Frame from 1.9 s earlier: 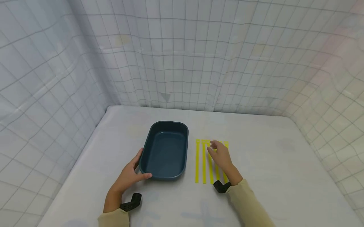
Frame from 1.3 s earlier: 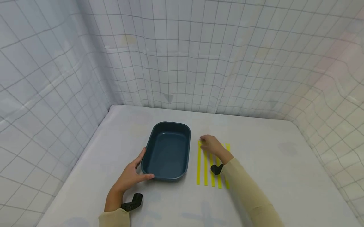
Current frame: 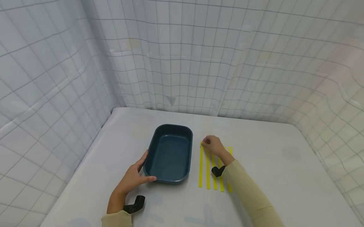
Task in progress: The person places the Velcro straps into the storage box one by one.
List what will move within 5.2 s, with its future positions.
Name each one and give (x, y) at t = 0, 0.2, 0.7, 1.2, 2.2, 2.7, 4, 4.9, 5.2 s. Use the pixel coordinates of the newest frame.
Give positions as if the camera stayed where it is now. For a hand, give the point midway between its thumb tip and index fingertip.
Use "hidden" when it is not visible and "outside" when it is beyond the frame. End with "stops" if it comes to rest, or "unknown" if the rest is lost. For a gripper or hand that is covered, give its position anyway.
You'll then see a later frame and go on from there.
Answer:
yellow Velcro strap: (201, 165) (201, 165) (202, 164) (202, 163) (205, 165) (203, 155) (164, 158) (158, 152) (158, 152)
right hand: (197, 143) (198, 143) (199, 142) (199, 141) (204, 147) (209, 137) (170, 140) (163, 133) (162, 132)

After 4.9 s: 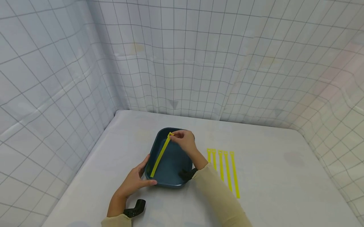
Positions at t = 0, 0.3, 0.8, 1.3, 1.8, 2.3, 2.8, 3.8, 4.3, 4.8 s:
right hand: (165, 136) (164, 135) (163, 135) (163, 136) (162, 137) (163, 138) (163, 138) (168, 135) (178, 133) (190, 132)

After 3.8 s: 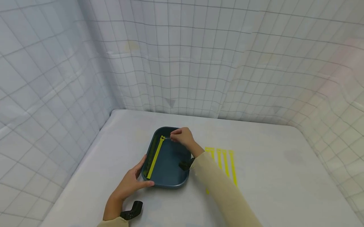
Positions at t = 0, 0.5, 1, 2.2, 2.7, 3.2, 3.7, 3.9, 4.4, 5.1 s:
yellow Velcro strap: (208, 191) (208, 191) (208, 191) (208, 191) (208, 191) (208, 191) (208, 191) (208, 171) stops
right hand: (165, 135) (175, 133) (187, 132) (203, 142) (200, 147) stops

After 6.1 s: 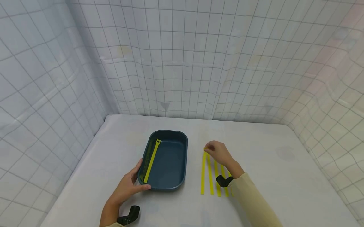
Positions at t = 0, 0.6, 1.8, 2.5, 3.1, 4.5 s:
yellow Velcro strap: (203, 172) (204, 172) (206, 175) (207, 176) (208, 178) (166, 165)
right hand: (199, 150) (200, 151) (205, 159) (206, 162) (208, 163) (170, 148)

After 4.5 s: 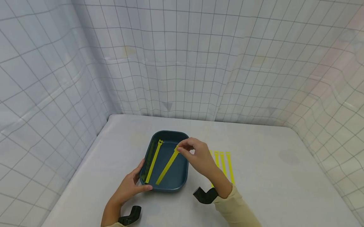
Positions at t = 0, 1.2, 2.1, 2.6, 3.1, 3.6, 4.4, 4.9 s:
yellow Velcro strap: (168, 166) (158, 165) (156, 161) stops
right hand: (172, 149) (161, 145) (160, 141) (158, 140) (159, 141) stops

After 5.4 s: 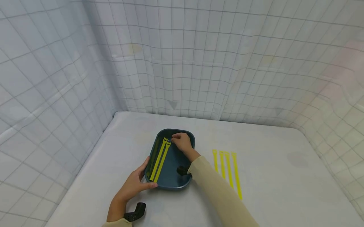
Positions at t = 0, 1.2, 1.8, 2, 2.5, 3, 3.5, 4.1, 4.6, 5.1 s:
yellow Velcro strap: (216, 163) (216, 163) (216, 163) (216, 163) (218, 172) (219, 173) (219, 173) (220, 174) (221, 175) (224, 176)
right hand: (167, 138) (201, 143) (209, 149) (209, 150) (209, 152) (209, 152) (210, 152) (211, 152) (213, 151) (216, 152)

